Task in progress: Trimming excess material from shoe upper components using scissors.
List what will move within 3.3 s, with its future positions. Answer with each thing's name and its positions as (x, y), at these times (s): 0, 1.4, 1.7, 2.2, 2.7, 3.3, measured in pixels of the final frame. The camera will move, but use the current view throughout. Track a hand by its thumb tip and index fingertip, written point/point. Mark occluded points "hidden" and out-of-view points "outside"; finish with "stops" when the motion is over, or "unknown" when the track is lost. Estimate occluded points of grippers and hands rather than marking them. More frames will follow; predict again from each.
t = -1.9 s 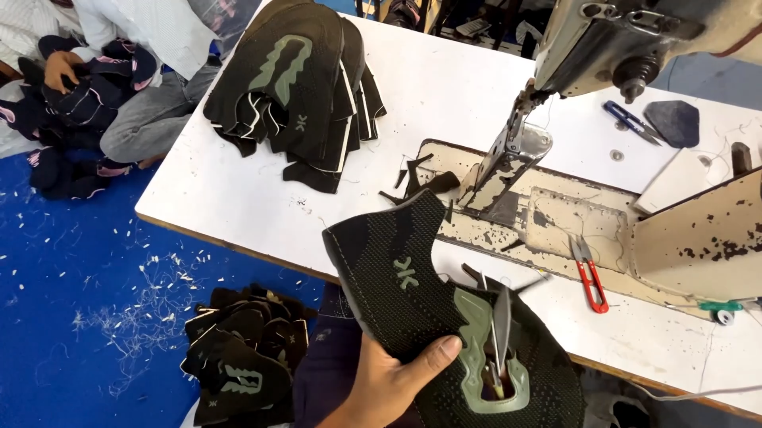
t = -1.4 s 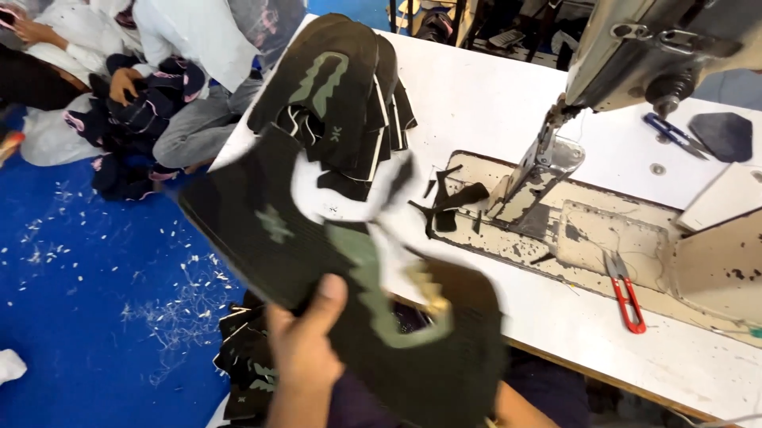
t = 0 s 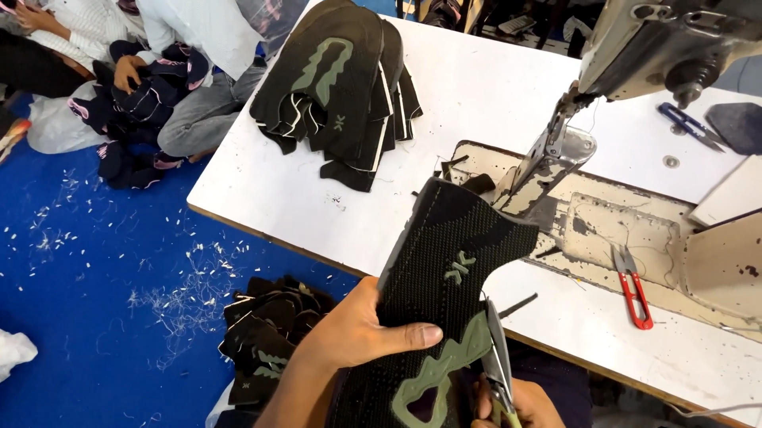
large scissors with brass handles: (499, 388) (521, 306) (505, 310) (500, 311) (578, 267) (672, 286)
dark green mesh shoe upper: (435, 327) (236, 377) (286, 387) stops
dark green mesh shoe upper: (320, 75) (320, 75) (320, 75) (328, 61) (505, 275) (477, 275)
left hand: (437, 336)/(443, 309) (219, 394)/(209, 381) (287, 265)/(281, 252) (344, 129)/(313, 103) (450, 330)/(452, 307) (437, 304)/(435, 289)
right hand: (472, 421)/(490, 415) (490, 337)/(493, 297) (474, 338)/(480, 301) (471, 337)/(477, 305) (523, 299)/(544, 281) (593, 305)/(631, 258)

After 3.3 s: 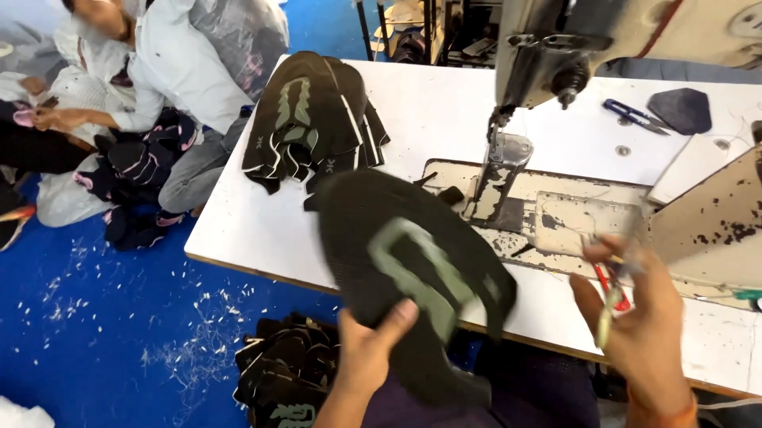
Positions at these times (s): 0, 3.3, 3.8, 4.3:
large scissors with brass handles: (620, 267) hidden (508, 395) (507, 401)
dark green mesh shoe upper: (414, 271) (406, 269) (427, 289) (426, 294)
left hand: (412, 311)/(412, 298) (424, 328)/(421, 313) (432, 348)/(433, 330) (424, 351)/(427, 317)

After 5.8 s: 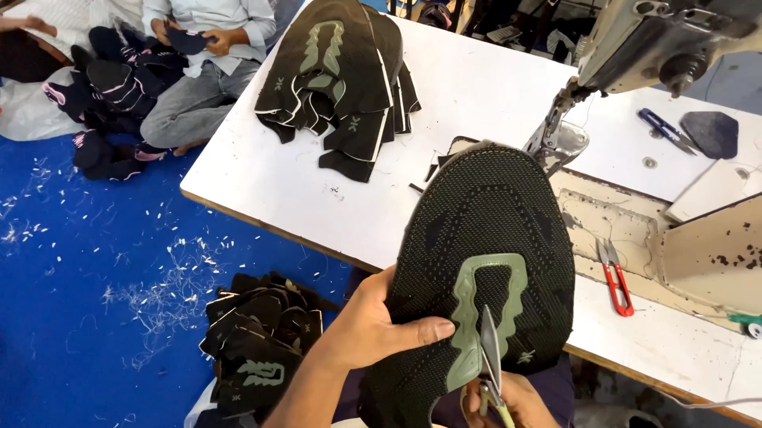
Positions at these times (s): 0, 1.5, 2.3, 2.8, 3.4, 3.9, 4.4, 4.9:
large scissors with brass handles: (493, 388) (502, 384) (513, 366) (512, 387) (508, 386) (512, 374) (517, 379) (507, 364)
dark green mesh shoe upper: (482, 285) (492, 300) (488, 287) (500, 301) (504, 312) (493, 305) (508, 309) (504, 317)
left hand: (448, 329)/(451, 285) (467, 337)/(472, 293) (472, 339)/(468, 311) (475, 353)/(479, 313) (476, 360)/(466, 265) (486, 359)/(462, 261) (494, 345)/(483, 301) (489, 351)/(487, 332)
right hand: (478, 404)/(475, 402) (481, 415)/(470, 362) (501, 405)/(498, 363) (496, 415)/(492, 366) (490, 426)/(481, 367) (494, 410)/(497, 363) (493, 414)/(492, 381) (500, 403)/(496, 374)

